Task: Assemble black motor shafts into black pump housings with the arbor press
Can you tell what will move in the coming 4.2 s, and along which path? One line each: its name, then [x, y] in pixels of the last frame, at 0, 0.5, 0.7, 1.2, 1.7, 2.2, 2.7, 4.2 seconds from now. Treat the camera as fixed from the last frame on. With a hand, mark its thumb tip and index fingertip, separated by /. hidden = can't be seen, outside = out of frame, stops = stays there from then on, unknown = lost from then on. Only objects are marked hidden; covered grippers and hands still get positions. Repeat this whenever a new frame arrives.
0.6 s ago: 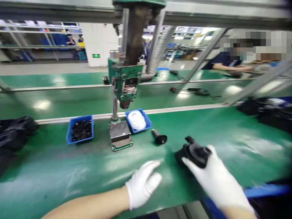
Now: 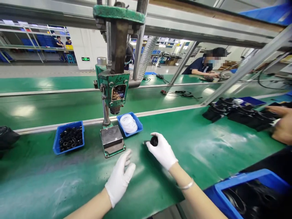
motor shaft with black disc: [153, 142] [116, 159] [115, 158] [117, 158] [114, 157] [115, 165] [116, 168] [124, 164]
left hand: [133, 164]/[131, 150] [120, 165]/[120, 156] [120, 164]/[120, 156] [119, 165]/[118, 156] [116, 163]/[115, 156] [118, 170]/[118, 166] [117, 179]/[117, 167] [116, 165]/[110, 161]
right hand: [146, 141]/[148, 134] [127, 146]/[118, 145] [123, 153]/[117, 146] [126, 150]/[119, 145] [126, 150]/[120, 147] [126, 171]/[121, 162] [126, 171]/[123, 164] [130, 171]/[131, 165]

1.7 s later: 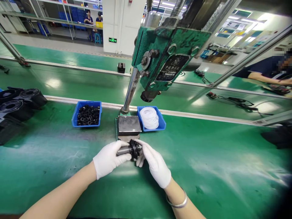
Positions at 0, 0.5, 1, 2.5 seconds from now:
motor shaft with black disc: [130, 150] [131, 159] [131, 162] [145, 165]
left hand: [130, 156]/[129, 148] [131, 164]/[131, 160] [127, 172]/[129, 159] [131, 159]/[126, 152]
right hand: [144, 146]/[135, 140] [139, 167]/[137, 157] [138, 168]/[137, 159] [145, 171]/[150, 166]

